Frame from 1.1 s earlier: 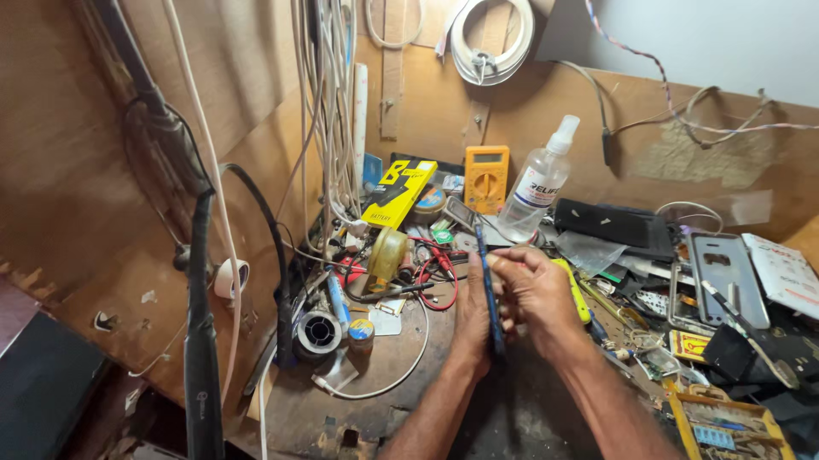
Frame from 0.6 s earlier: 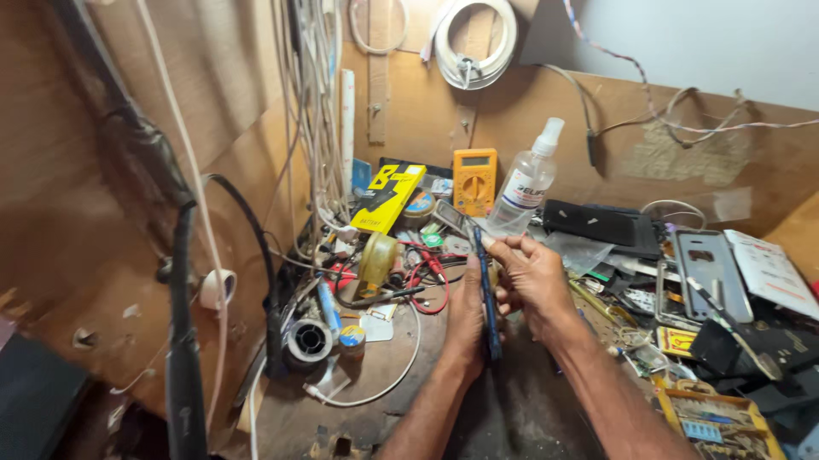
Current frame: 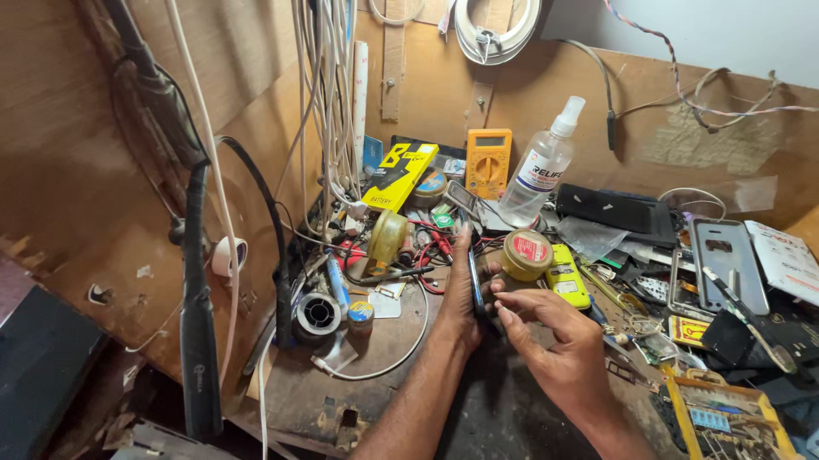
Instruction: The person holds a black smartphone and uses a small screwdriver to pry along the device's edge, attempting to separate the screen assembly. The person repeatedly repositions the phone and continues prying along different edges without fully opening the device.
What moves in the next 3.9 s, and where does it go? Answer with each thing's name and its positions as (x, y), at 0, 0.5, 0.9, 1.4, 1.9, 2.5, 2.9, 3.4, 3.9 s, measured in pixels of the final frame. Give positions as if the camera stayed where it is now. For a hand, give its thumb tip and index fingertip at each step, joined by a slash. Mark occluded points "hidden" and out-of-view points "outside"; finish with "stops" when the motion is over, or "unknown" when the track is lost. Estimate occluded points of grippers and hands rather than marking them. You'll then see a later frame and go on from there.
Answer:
dark blue-black smartphone: (477, 286) (474, 278) (473, 278) (474, 278) (484, 275) (489, 268) stops
left hand: (460, 229)/(497, 265) (462, 229)/(492, 262) (459, 227)/(495, 262) (465, 230)/(489, 256) (475, 230)/(485, 253) (470, 237)/(496, 248) (474, 236)/(501, 248) (475, 238)/(507, 247) (482, 237)/(510, 255)
right hand: (506, 318)/(504, 294) (490, 313)/(492, 293) (488, 311)/(489, 296) (484, 309)/(490, 306) (500, 315)/(505, 320) (501, 301)/(503, 294) (506, 274)/(503, 284) (501, 238)/(500, 217) (501, 226)/(493, 201)

